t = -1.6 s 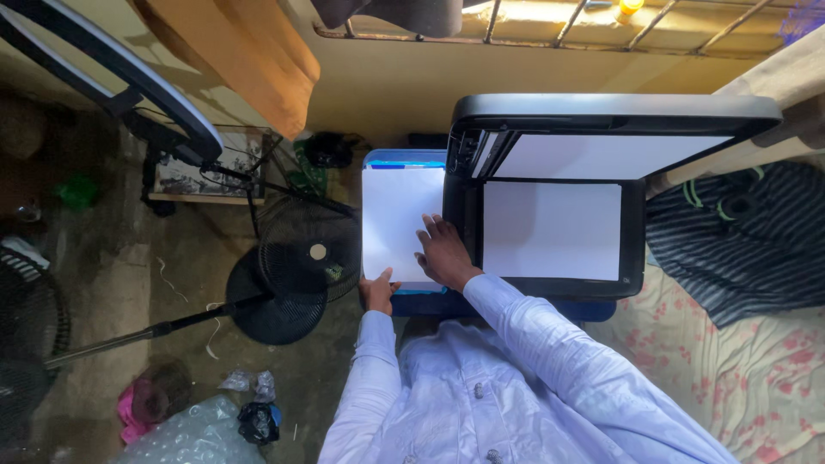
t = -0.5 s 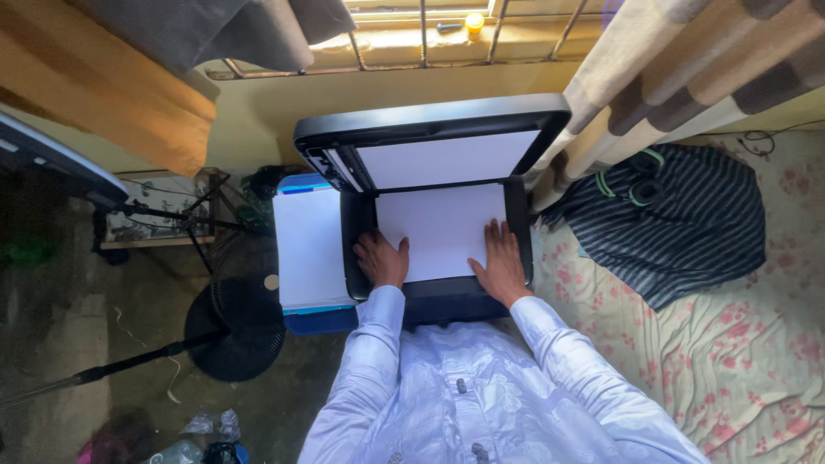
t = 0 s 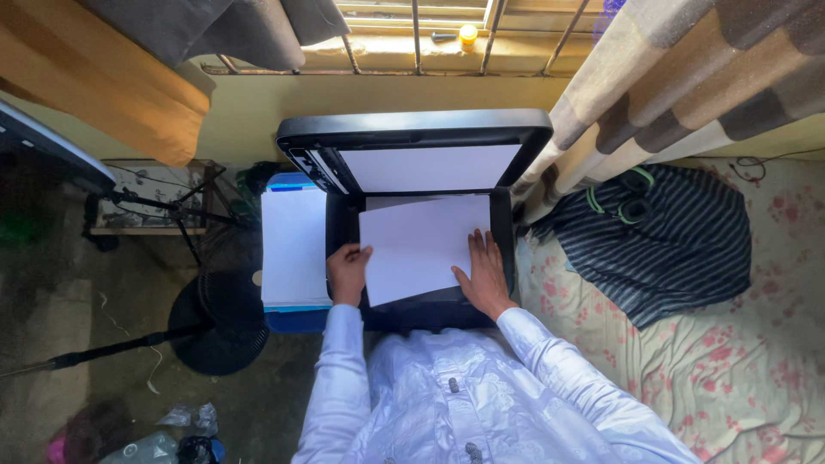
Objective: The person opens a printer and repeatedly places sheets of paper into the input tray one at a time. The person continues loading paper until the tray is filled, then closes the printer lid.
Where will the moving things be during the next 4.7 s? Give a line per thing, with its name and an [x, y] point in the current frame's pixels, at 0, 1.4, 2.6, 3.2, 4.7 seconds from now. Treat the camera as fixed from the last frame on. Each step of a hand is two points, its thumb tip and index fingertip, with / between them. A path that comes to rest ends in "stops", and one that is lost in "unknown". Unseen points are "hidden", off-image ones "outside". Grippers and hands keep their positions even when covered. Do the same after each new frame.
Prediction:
white paper sheet: [425, 247] [285, 245] [287, 231] stops
white paper sheet: [387, 202] [387, 202] [387, 202] [430, 234] [254, 272]
left hand: [370, 250]/[367, 249] [276, 288]/[275, 287] [379, 246]/[355, 227] [384, 235]/[360, 218] [258, 320]/[257, 319]
right hand: [455, 270]/[472, 235] [292, 265]/[294, 232] [448, 268]/[470, 235] [450, 271]/[467, 237] [288, 231]/[293, 212]

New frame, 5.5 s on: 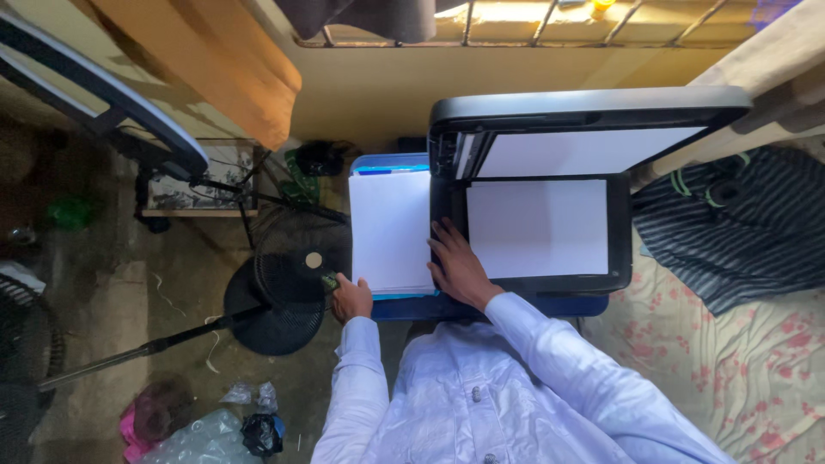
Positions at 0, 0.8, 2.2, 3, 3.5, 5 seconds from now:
white paper sheet: [392, 232] [404, 216] [404, 216] hidden hidden hidden
white paper sheet: [538, 228] [552, 224] [417, 288] [385, 233] [398, 214] [398, 214]
white paper sheet: hidden hidden [538, 227] [538, 227] [538, 227] [489, 268]
left hand: [360, 277]/[341, 276] [493, 221]/[468, 210] [378, 334]/[377, 325] [363, 263]/[359, 261] [361, 259]/[350, 252] [430, 282]/[427, 293]
right hand: [431, 266]/[430, 241] [566, 252]/[591, 217] [445, 244]/[442, 245] [407, 260]/[409, 234] [462, 261]/[462, 239] [573, 255]/[574, 236]

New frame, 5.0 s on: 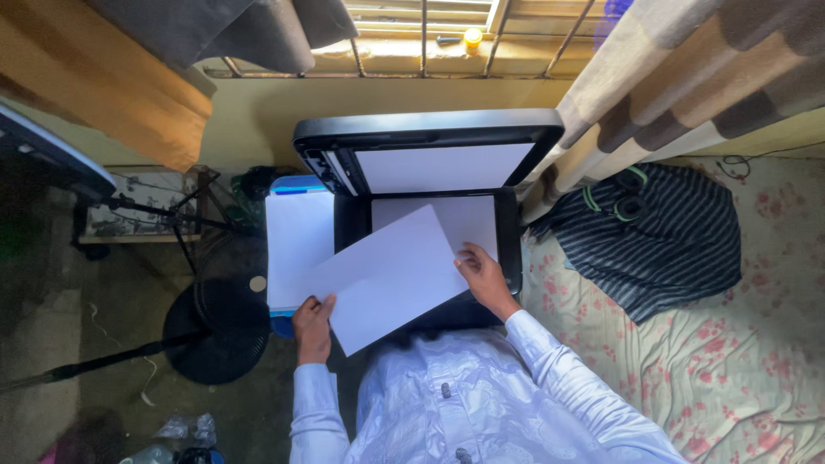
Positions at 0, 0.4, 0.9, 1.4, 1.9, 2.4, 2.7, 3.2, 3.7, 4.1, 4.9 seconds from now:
white paper sheet: [387, 278] [308, 286] [278, 268] [296, 248] [296, 244] [296, 244] [296, 244] [296, 244] [296, 244] [296, 244] hidden
white paper sheet: [464, 219] [464, 219] [464, 219] [464, 219] [464, 219] [464, 219] [429, 234] [425, 247] [357, 284] [279, 284] [293, 243]
left hand: [333, 293]/[331, 304] [294, 338]/[288, 329] [269, 308]/[270, 305] [292, 290]/[281, 288] [320, 309]/[316, 313] [377, 242]/[357, 224] [389, 233]/[365, 219] [372, 240]/[367, 242] [306, 303]/[301, 297] [250, 325]/[246, 320] [288, 286]/[289, 292]
right hand: [457, 263]/[462, 245] [366, 253]/[361, 257] [310, 244]/[320, 221] [311, 276]/[314, 250] [359, 281]/[363, 257] [455, 259]/[479, 230] [453, 259]/[474, 226] [457, 255]/[479, 223] [418, 258]/[415, 246] [332, 259]/[332, 250] [297, 302]/[296, 282]

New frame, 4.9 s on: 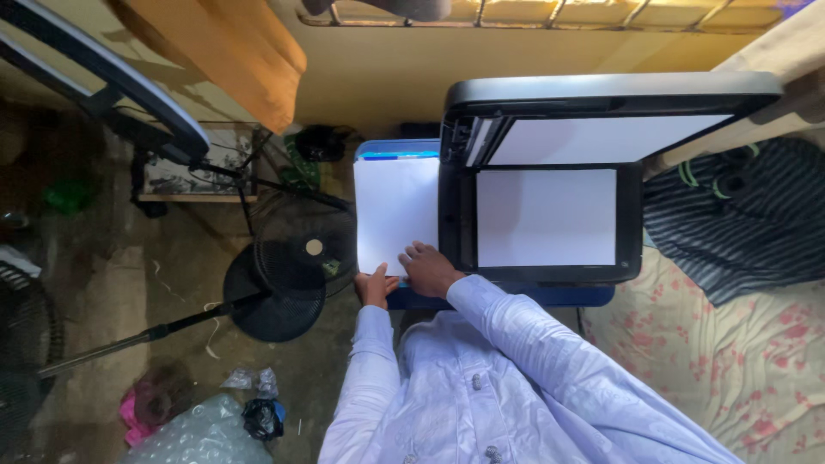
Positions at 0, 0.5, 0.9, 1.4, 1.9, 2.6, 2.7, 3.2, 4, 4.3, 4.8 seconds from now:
white paper sheet: [547, 218] [547, 218] [547, 218] [595, 222] [524, 254] [395, 248] [390, 240] [399, 221] [419, 211] stops
left hand: [386, 261]/[384, 267] [436, 261]/[427, 267] [500, 208]/[473, 186] [509, 207]/[496, 199] [439, 281]/[431, 268] [371, 294]/[368, 292] [369, 283]/[363, 279] [384, 262]/[374, 267] [469, 225]/[456, 215] [498, 208]/[471, 188] [492, 210]/[482, 211]
right hand: [408, 281]/[405, 260] [525, 266]/[531, 244] [582, 242]/[611, 211] [579, 245]/[601, 212] [576, 242]/[569, 228] [436, 205]/[438, 184] [427, 209]/[437, 177] [410, 261]/[410, 233] [562, 236]/[595, 207] [564, 239]/[593, 205] [572, 241]/[599, 205]

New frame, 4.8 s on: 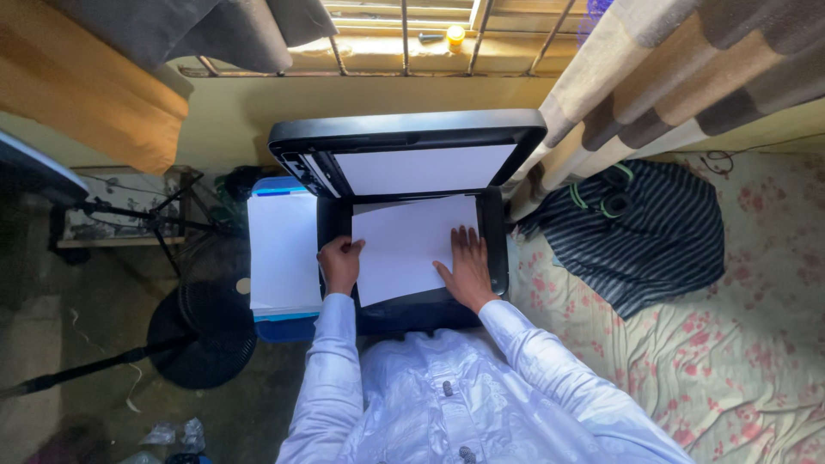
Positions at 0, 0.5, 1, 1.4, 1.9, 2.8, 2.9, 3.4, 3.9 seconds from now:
white paper sheet: [415, 247] [356, 278] [278, 302] [269, 266] [277, 253] stops
white paper sheet: hidden [437, 240] [437, 240] [437, 240] [437, 240] [416, 243] [414, 243] [409, 253] [351, 288]
left hand: [362, 241]/[354, 242] [304, 308]/[300, 300] [260, 344]/[258, 339] [263, 309]/[261, 307] [278, 298]/[275, 291] [372, 234]/[346, 217] [374, 234]/[351, 218] [359, 246]/[355, 246] [294, 318]/[288, 312]
right hand: [437, 264]/[456, 230] [416, 259]/[416, 261] [306, 258]/[311, 254] [285, 272]/[285, 237] [293, 298]/[293, 271] [437, 258]/[459, 228] [437, 259]/[459, 228] [443, 256]/[464, 225] [403, 261]/[402, 263]

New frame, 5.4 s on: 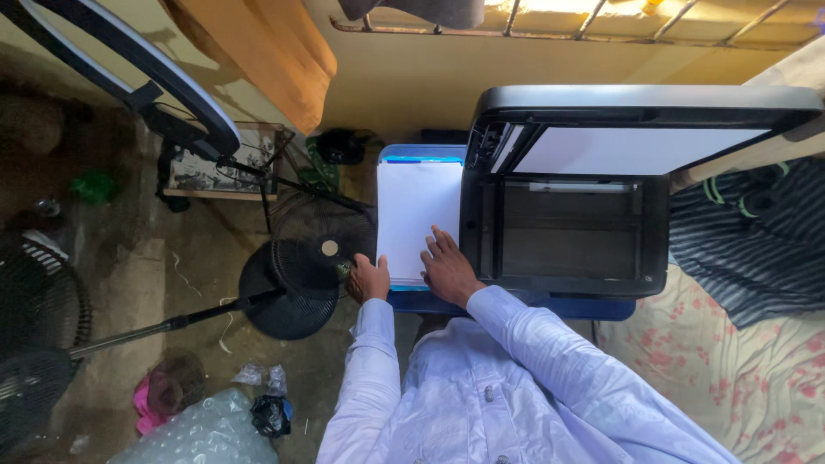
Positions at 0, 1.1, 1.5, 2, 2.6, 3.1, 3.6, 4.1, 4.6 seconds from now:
stack of white paper: [419, 223] [425, 215] [408, 208] [404, 221] [419, 219] [416, 226] stops
paper sheet with red print: hidden hidden hidden [404, 221] [419, 220] [406, 235] [557, 259] [582, 240] [586, 236]
left hand: [385, 256]/[366, 260] [401, 241]/[397, 236] [427, 268]/[415, 251] [374, 249]/[371, 244] [390, 240]/[379, 238] [372, 258]/[367, 252] [485, 290]/[499, 279] [554, 285]/[558, 270] [575, 285]/[559, 247]
right hand: [425, 274]/[425, 253] [404, 232]/[416, 225] [414, 221]/[415, 222] [430, 222]/[425, 220] [412, 257]/[430, 228] [456, 263]/[458, 244] [632, 230]/[574, 239] [648, 231]/[662, 216] [612, 279]/[633, 244]

